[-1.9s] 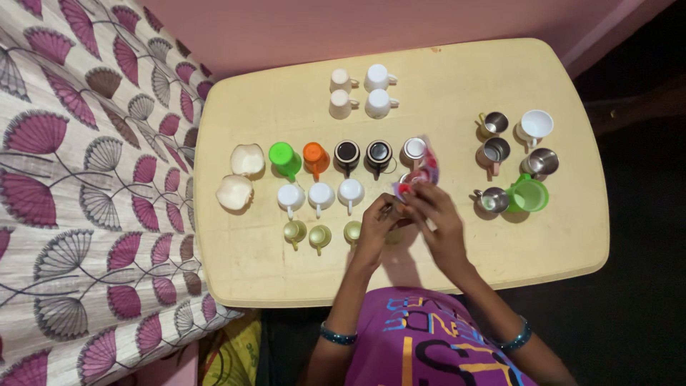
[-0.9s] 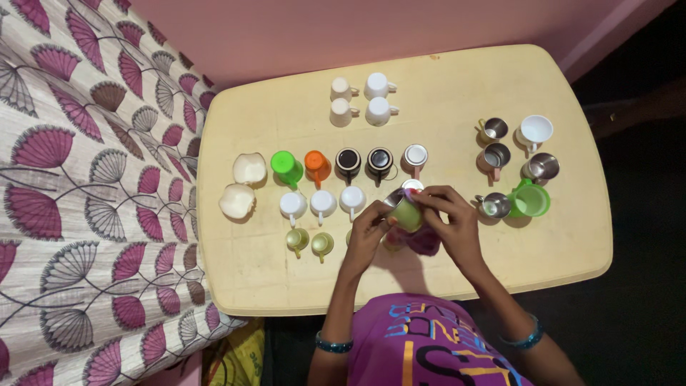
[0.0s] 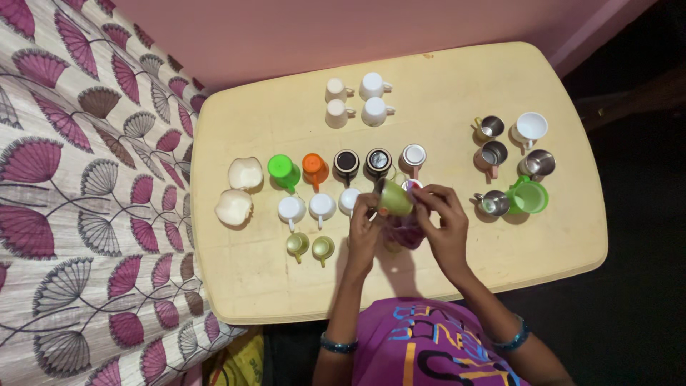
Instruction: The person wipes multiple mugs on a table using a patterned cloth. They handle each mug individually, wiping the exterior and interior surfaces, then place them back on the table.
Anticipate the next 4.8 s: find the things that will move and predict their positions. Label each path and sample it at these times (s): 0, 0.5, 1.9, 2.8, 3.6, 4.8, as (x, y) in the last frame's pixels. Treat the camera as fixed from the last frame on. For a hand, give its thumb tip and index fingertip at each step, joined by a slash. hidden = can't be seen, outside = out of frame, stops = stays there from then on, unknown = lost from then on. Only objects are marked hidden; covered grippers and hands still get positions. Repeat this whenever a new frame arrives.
floral patterned cloth: (407, 227) (408, 226) (441, 187) (468, 250) (466, 237) (424, 228)
olive green steel-lined cup: (396, 198) (391, 199) (416, 191) (479, 185) (467, 192) (467, 192)
olive green steel-lined cup: (392, 247) (392, 247) hidden hidden (419, 235) (405, 227)
left hand: (386, 211)/(379, 199) (383, 214)/(377, 189) (405, 190)/(418, 180) (478, 191)/(491, 187) (422, 238)/(420, 216) (402, 233)/(398, 209)
right hand: (419, 208)/(416, 188) (413, 211)/(416, 188) (434, 194)/(436, 171) (502, 245)/(503, 237) (499, 243)/(504, 220) (431, 240)/(437, 225)

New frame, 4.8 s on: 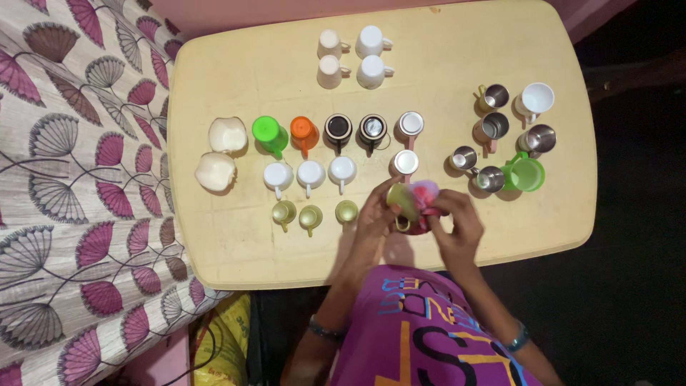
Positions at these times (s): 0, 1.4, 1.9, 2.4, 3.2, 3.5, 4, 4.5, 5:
floral patterned cloth: (422, 204) (393, 215) (399, 214) (409, 188) (401, 221) (408, 192) (414, 208) (399, 185) (383, 161)
olive green steel-lined cup: (402, 199) (389, 189) (393, 187) (386, 189) (390, 187) (389, 199) (390, 200) (392, 199) (379, 187)
left hand: (399, 208)/(396, 180) (380, 186)/(383, 174) (379, 184)/(384, 172) (377, 182)/(378, 177) (372, 179)/(378, 173) (373, 190)/(390, 188) (375, 191)/(381, 188) (379, 188)/(396, 198) (371, 180)/(377, 184)
right hand: (429, 216)/(437, 201) (401, 211)/(398, 193) (399, 217)/(400, 205) (399, 215)/(390, 201) (418, 205)/(418, 190) (392, 212)/(387, 192) (429, 205)/(422, 192) (398, 219)/(397, 192) (394, 211)/(385, 195)

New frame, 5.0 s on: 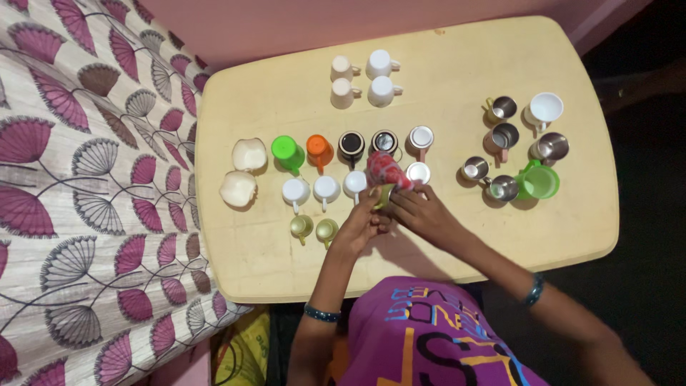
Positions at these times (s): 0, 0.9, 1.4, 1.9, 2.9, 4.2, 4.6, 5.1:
floral patterned cloth: (387, 172) (391, 170) (407, 196) (422, 187) (429, 199) (461, 201) (453, 226) (456, 198)
olive green steel-lined cup: (386, 197) (383, 183) (395, 184) (393, 181) (392, 185) (433, 192) (415, 193) (428, 203)
left hand: (377, 190)/(383, 194) (394, 185)/(385, 159) (404, 188)/(388, 174) (386, 180)/(377, 178) (369, 174)/(390, 167) (415, 182)/(438, 176) (391, 180)/(413, 172) (402, 189)/(435, 182)
right hand: (401, 218)/(391, 203) (391, 191)/(381, 175) (419, 173)/(419, 162) (427, 177)/(423, 171) (440, 186)/(438, 163) (468, 176)/(468, 165) (449, 211)/(440, 193) (464, 221)/(461, 201)

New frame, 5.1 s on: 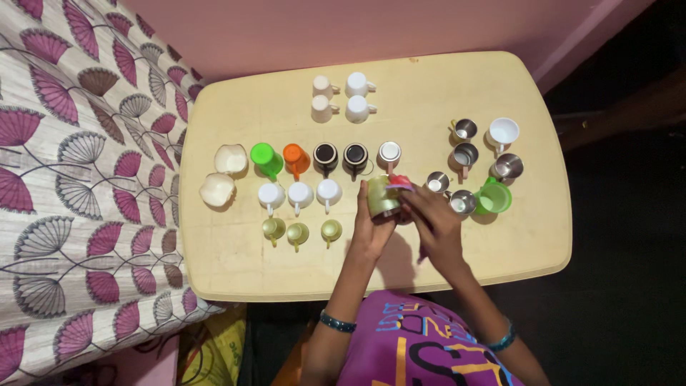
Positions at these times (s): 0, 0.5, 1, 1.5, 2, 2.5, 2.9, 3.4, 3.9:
floral patterned cloth: (402, 190) (407, 207) (394, 193) (382, 171) (425, 189) (436, 218) stops
olive green steel-lined cup: (383, 197) (392, 200) (396, 200) (389, 169) (401, 166) (397, 181) (421, 176) (435, 142) (447, 143)
left hand: (360, 183)/(391, 179) (374, 187)/(396, 177) (381, 184)/(396, 179) (378, 170)/(396, 164) (387, 169)/(394, 162) (382, 182)/(391, 189) (413, 179)/(407, 176) (440, 150)/(432, 146) (433, 157)/(433, 144)
right hand: (409, 212)/(405, 192) (421, 227)/(412, 216) (416, 214)/(408, 196) (408, 195)/(398, 172) (423, 179)/(414, 161) (439, 189)/(435, 177) (443, 193)/(449, 178) (456, 203)/(457, 194) (451, 200)/(449, 194)

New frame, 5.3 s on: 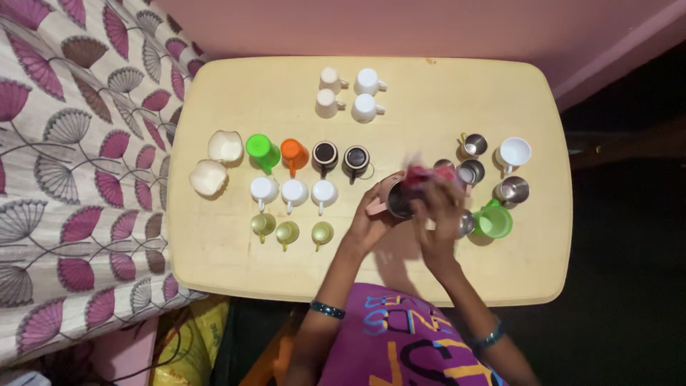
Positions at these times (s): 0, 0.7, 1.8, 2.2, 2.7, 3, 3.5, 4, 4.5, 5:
floral patterned cloth: (427, 180) (429, 199) (387, 251) (382, 256) (439, 243) (436, 235) (397, 257) (385, 257) (416, 235) (416, 281)
pink steel-lined mug: (394, 198) (399, 208) (400, 212) (399, 216) (388, 217) (391, 218) (392, 208) (389, 211) (392, 207) (391, 220)
left hand: (376, 186)/(400, 178) (384, 203)/(397, 189) (380, 210)/(402, 197) (376, 215)/(390, 198) (357, 209)/(375, 194) (378, 216)/(387, 197) (383, 210)/(391, 187) (398, 235)/(392, 194) (376, 225)/(386, 191) (387, 247)/(389, 196)
right hand: (414, 204)/(424, 182) (401, 239)/(405, 215) (410, 253)/(418, 242) (377, 256)/(397, 219) (440, 246)/(448, 215) (397, 247)/(390, 236) (406, 230)/(404, 216) (397, 231)/(395, 223) (395, 244)/(397, 225) (412, 236)/(407, 220)

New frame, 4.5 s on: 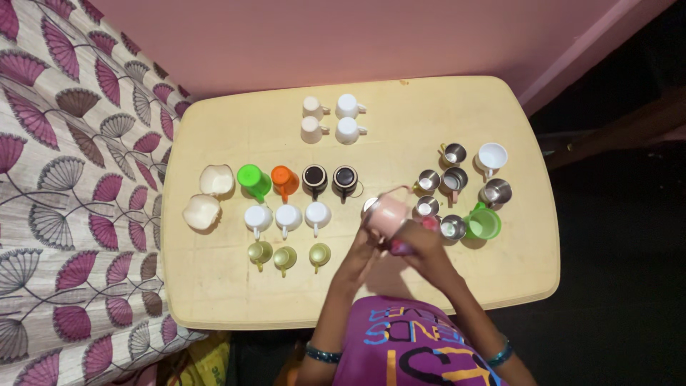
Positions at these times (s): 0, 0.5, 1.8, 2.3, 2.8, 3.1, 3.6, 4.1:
floral patterned cloth: (413, 238) (418, 283) (379, 232) (419, 233) (396, 216) (394, 225) (420, 237) (418, 211)
pink steel-lined mug: (387, 216) (387, 229) (359, 226) (385, 225) (391, 231) (392, 222) (395, 232) (387, 220)
left hand: (373, 232)/(379, 199) (386, 252)/(383, 204) (368, 239)/(355, 207) (393, 245)/(383, 204) (404, 255)/(381, 193) (405, 243)/(385, 190) (399, 261)/(368, 187) (385, 232)/(384, 227)
right hand: (394, 249)/(394, 231) (409, 241)/(402, 226) (397, 261)/(380, 230) (397, 261)/(376, 252) (409, 236)/(399, 214) (405, 246)/(391, 232) (417, 233)/(418, 200) (415, 234)/(414, 216)

